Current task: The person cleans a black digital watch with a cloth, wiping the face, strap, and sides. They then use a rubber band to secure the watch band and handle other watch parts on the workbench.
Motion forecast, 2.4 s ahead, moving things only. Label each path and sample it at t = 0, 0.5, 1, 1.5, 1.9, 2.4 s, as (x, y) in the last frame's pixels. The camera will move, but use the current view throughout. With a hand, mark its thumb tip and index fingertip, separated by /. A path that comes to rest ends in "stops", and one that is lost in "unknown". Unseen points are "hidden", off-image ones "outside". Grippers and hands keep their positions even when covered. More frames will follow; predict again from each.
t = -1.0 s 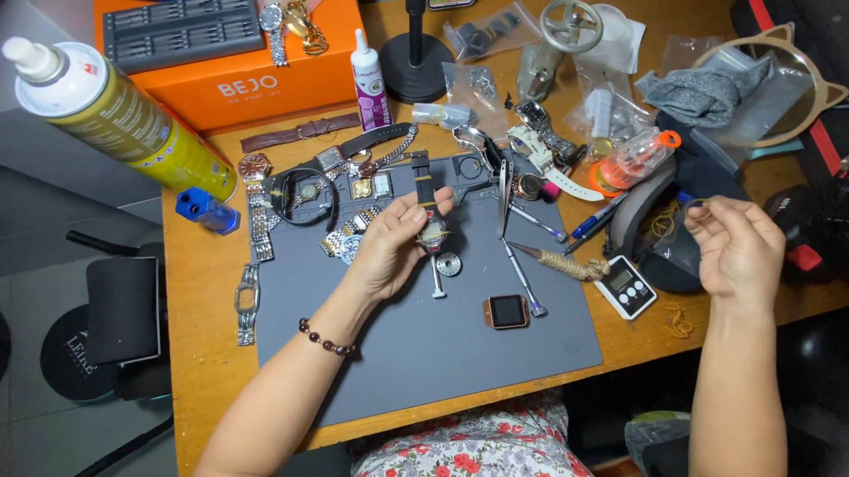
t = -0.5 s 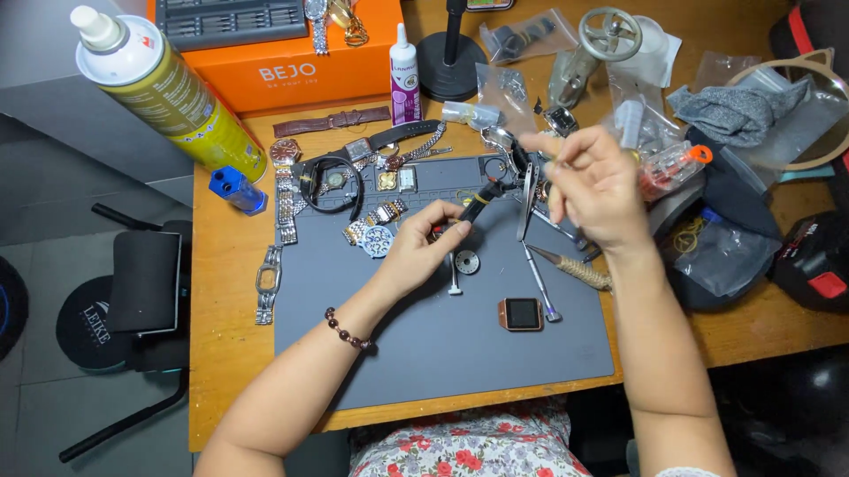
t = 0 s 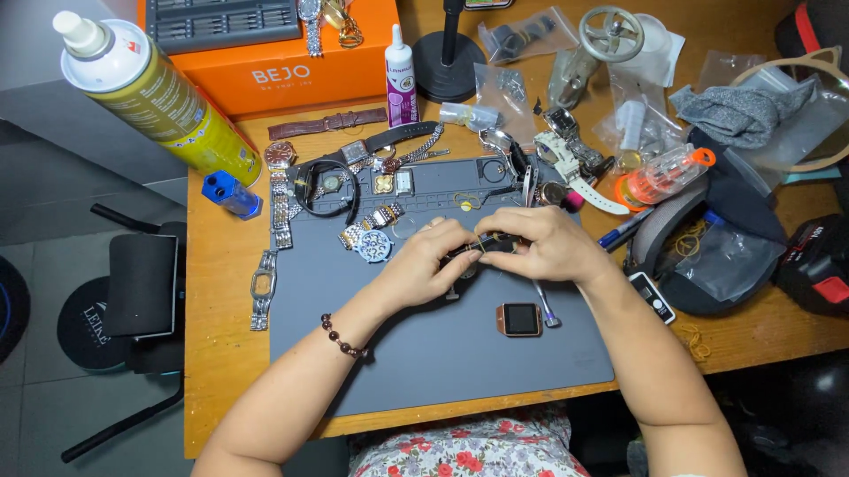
black digital watch: (470, 248) (419, 211) (425, 200) (457, 217) stops
yellow rubber band: (479, 246) (442, 216) (467, 203) (483, 219) (480, 226) (485, 229)
left hand: (474, 254)/(479, 245) (412, 191)/(419, 186) (425, 197)/(431, 186) (449, 222)/(455, 209) (447, 226)/(455, 208) (449, 228)/(456, 218)
right hand: (486, 257)/(477, 235) (465, 250)/(455, 234) (588, 170)/(518, 184) (624, 192)/(517, 152) (622, 193)/(510, 150) (617, 184)/(500, 155)

